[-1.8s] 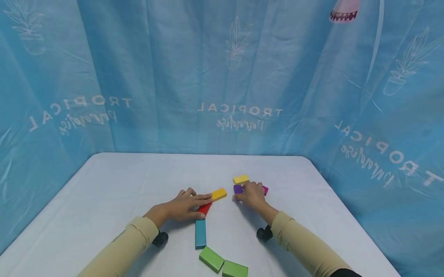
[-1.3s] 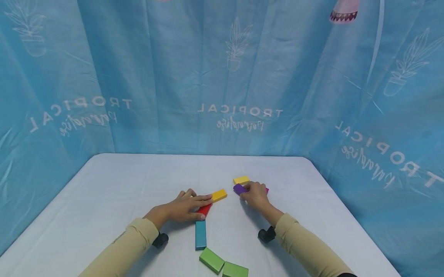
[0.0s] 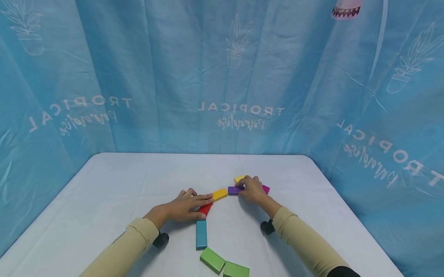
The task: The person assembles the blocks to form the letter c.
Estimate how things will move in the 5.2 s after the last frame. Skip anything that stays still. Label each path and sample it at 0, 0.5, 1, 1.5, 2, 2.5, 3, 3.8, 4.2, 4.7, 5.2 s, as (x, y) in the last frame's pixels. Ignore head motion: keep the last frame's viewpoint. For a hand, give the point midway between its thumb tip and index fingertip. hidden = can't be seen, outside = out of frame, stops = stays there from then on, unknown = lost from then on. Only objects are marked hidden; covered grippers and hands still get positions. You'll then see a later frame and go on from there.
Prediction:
light yellow rectangular block: (241, 178) (241, 178) (241, 178) (241, 178) (242, 180) (242, 179) (242, 181) (252, 186) (258, 222) (262, 262) (262, 271)
right hand: (233, 189) (232, 191) (232, 191) (232, 190) (240, 177) (238, 178) (240, 180) (249, 186) (256, 221) (259, 259) (260, 269)

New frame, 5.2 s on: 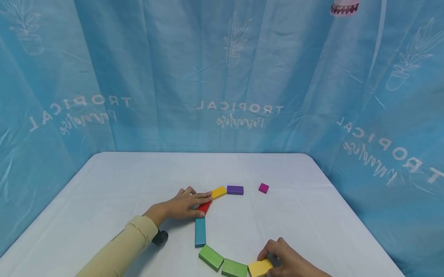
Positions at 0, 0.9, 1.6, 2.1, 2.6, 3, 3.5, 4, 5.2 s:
small magenta block: (264, 188) (264, 188) (264, 188) (264, 189) (264, 188) (264, 188) (264, 189) (269, 221) (277, 260)
right hand: (258, 267) (258, 266) (257, 233) (260, 189) (259, 186) (259, 187) (259, 189) (263, 219) (269, 259)

